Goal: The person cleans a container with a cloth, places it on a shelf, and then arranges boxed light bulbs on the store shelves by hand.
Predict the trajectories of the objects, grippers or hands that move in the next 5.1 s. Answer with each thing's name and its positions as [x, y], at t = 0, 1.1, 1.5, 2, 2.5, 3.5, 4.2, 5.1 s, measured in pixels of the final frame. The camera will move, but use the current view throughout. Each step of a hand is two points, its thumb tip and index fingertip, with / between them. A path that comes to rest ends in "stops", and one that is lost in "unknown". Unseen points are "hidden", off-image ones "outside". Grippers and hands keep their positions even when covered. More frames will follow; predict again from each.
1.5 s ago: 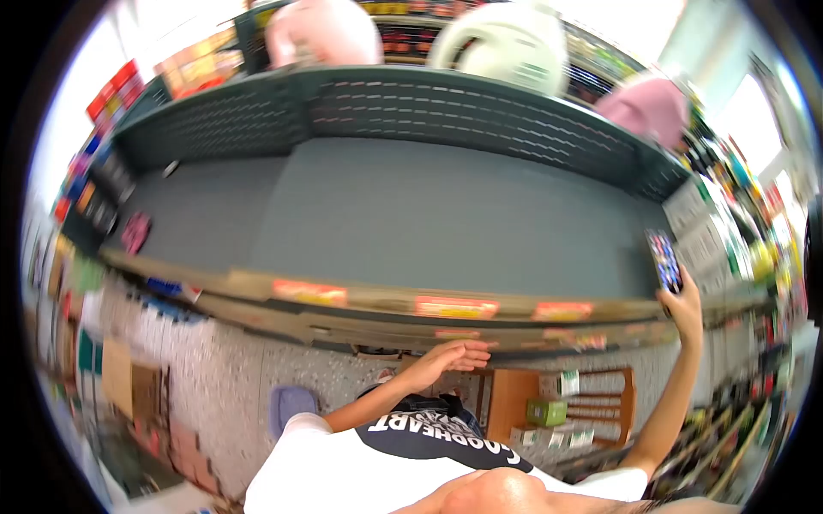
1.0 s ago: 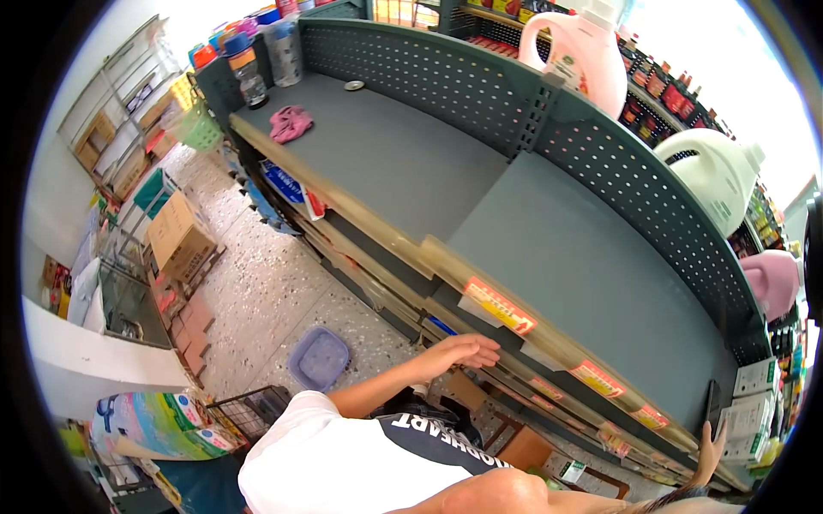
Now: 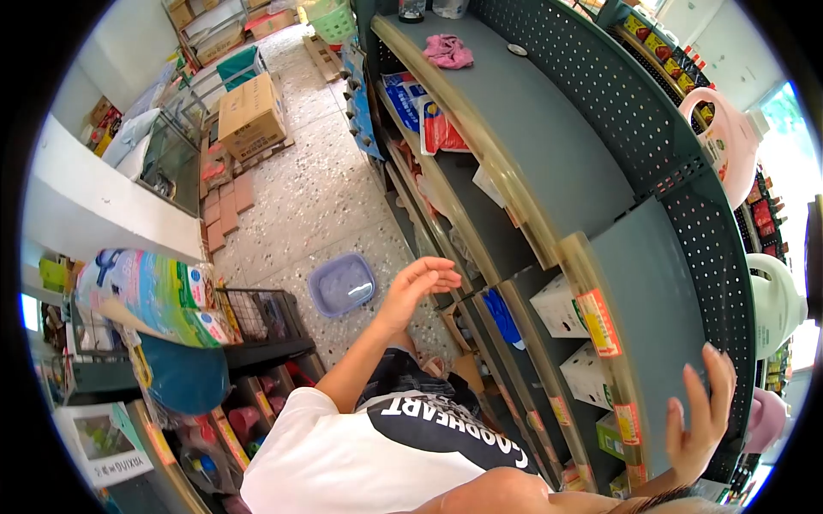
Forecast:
pink cleaning cloth: [447, 51] [436, 48] [425, 37] [420, 33] [390, 30] [326, 31] [285, 75] [302, 77]
clear bottle with blue hat-shaped lid: [411, 10] [411, 10] [411, 10] outside outside [341, 74] [312, 96] [315, 98]
left hand: [434, 273]/[450, 264] [334, 109]/[349, 104] [375, 24]/[378, 19] outside outside [316, 66]/[343, 48] [291, 90]/[309, 68] [287, 85]/[311, 75]
right hand: [680, 405]/[692, 371] [435, 54]/[429, 42] [429, 41]/[419, 33] [427, 42]/[412, 24] [400, 19]/[403, 12] [311, 32]/[318, 19] [277, 71]/[287, 62] [288, 77]/[297, 66]

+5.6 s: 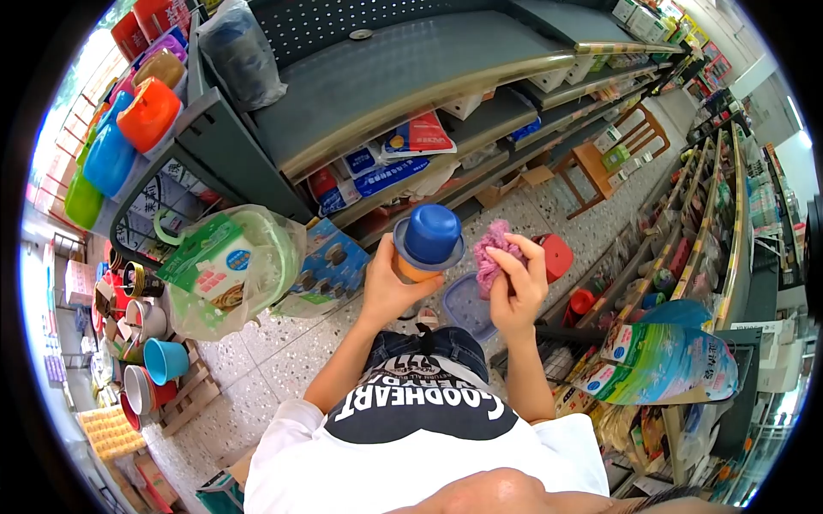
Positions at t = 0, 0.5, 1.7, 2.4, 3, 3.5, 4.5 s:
pink cleaning cloth: [494, 257] [494, 266] [450, 249] [456, 273] [459, 260] [462, 271] [472, 260]
clear bottle with blue hat-shaped lid: [420, 257] [422, 262] [419, 258] [420, 234] [427, 230] [426, 234] [441, 223]
left hand: [442, 277]/[416, 240] [437, 281]/[410, 239] [423, 256]/[409, 217] [419, 223]/[413, 193] [425, 221]/[430, 190] [408, 224]/[435, 193] [434, 222]/[433, 198]
right hand: [498, 271]/[493, 251] [499, 286]/[491, 266] [453, 248]/[452, 224] [456, 289]/[452, 275] [460, 276]/[459, 258] [457, 276]/[438, 257] [453, 279]/[463, 256]

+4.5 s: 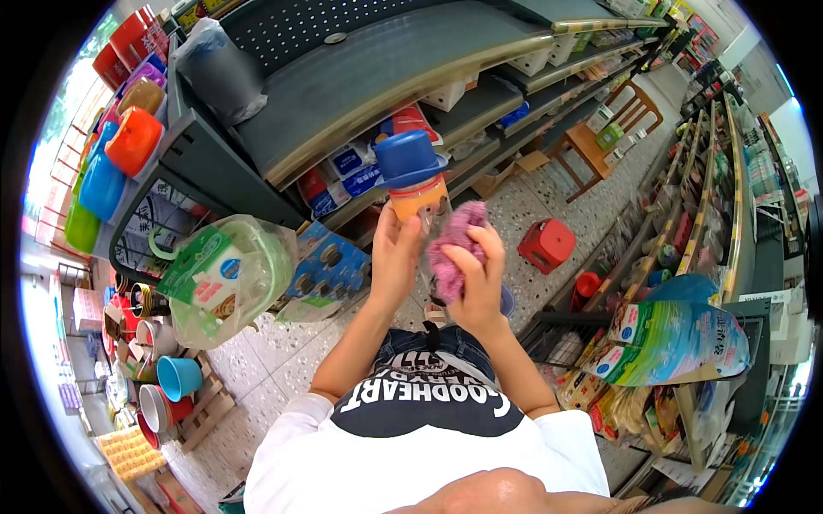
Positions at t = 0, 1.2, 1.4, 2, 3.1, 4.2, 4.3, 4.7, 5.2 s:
pink cleaning cloth: [455, 248] [461, 221] [458, 229] [436, 261] [468, 246] [459, 258] [460, 257] [470, 262] [482, 257]
clear bottle with blue hat-shaped lid: [422, 215] [424, 219] [421, 220] [415, 213] [425, 203] [412, 220] [409, 218] [406, 206] [420, 209]
left hand: [414, 214]/[413, 191] [395, 218]/[416, 192] [391, 219]/[412, 193] [391, 221]/[401, 190] [415, 219]/[400, 182] [375, 223]/[407, 187] [375, 221]/[407, 185] [371, 209]/[401, 178] [379, 215]/[416, 180]
right hand: [439, 269]/[445, 245] [449, 233]/[456, 203] [445, 241]/[450, 213] [432, 285]/[435, 260] [430, 267]/[467, 224] [458, 230]/[439, 242] [463, 233]/[444, 244] [455, 272]/[470, 247] [489, 249]/[476, 238]

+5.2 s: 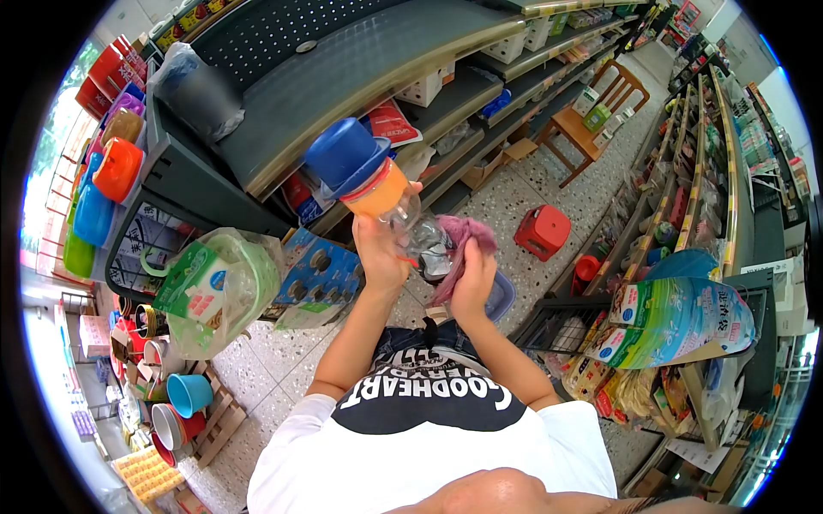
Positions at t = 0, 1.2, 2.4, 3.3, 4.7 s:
pink cleaning cloth: [463, 248] [462, 278] [463, 241] [450, 248] [444, 249]
clear bottle with blue hat-shaped lid: [391, 206] [365, 208] [406, 245] [398, 237] [415, 233]
left hand: [349, 216]/[387, 177] [322, 210]/[370, 168] [411, 279]/[389, 219] [410, 265]/[368, 207] [431, 261]/[397, 202]
right hand: [469, 240]/[456, 229] [471, 268]/[454, 273] [464, 226]/[452, 217] [453, 259]/[450, 239] [441, 265]/[441, 244]

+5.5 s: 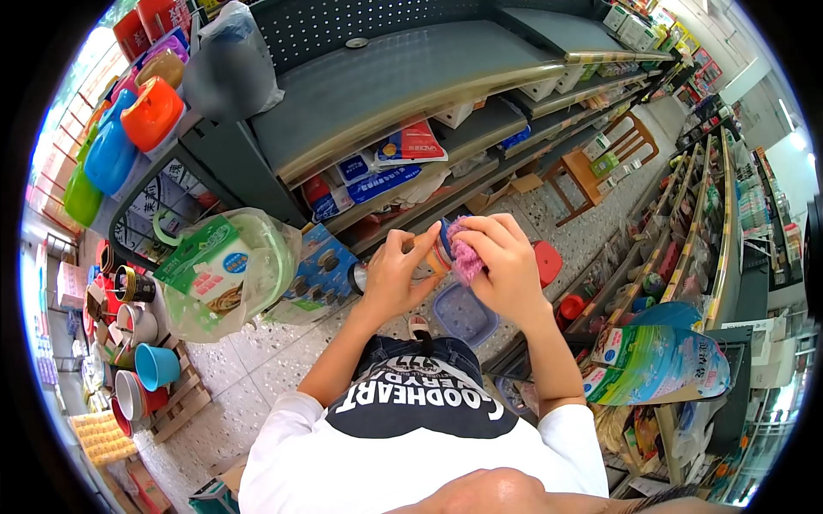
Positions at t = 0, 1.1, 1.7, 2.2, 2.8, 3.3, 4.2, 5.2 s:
pink cleaning cloth: [465, 256] [485, 240] [498, 262] [490, 270] [472, 284] [469, 300] [444, 320] [490, 249]
clear bottle with blue hat-shaped lid: [423, 258] [456, 284] [445, 268] [432, 255] [420, 249] [420, 254] [395, 290] [433, 256]
left hand: [436, 279]/[436, 224] [451, 317]/[444, 250] [451, 299]/[428, 234] [441, 279]/[424, 226] [434, 265]/[433, 242] [434, 269]/[430, 242] [406, 309]/[386, 276] [437, 286]/[435, 216]
right hand: [469, 261]/[462, 236] [478, 229]/[469, 226] [489, 235]/[479, 237] [492, 242]/[486, 252] [486, 257]/[477, 270] [488, 275]/[476, 270] [455, 294]/[449, 294] [484, 269]/[473, 212]

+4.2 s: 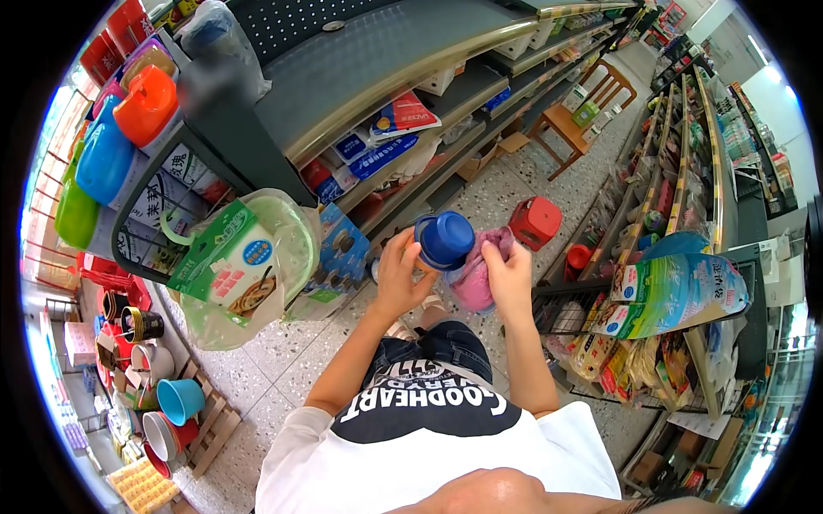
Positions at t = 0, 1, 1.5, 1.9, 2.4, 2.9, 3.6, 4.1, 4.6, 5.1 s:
pink cleaning cloth: [478, 272] [513, 192] [518, 225] [511, 204] [516, 203] [508, 210] [498, 212] [505, 193] [480, 209] [476, 225]
clear bottle with blue hat-shaped lid: [424, 252] [454, 212] [447, 207] [461, 210] [453, 207] [451, 213] [450, 218] [437, 200] [444, 190] [449, 189]
left hand: [436, 271]/[416, 236] [464, 241]/[449, 173] [463, 226]/[470, 170] [470, 237]/[467, 175] [463, 233]/[459, 176] [466, 237]/[462, 179] [462, 238]/[448, 187] [457, 219]/[424, 171] [459, 207]/[429, 166] [458, 212]/[437, 161]
right hand: [485, 244]/[478, 246] [510, 213]/[491, 159] [489, 182]/[509, 207] [506, 221]/[485, 179] [503, 216]/[484, 164] [485, 204]/[494, 185] [484, 221]/[494, 192] [506, 191]/[509, 180] [484, 205]/[482, 192] [477, 211]/[476, 200]

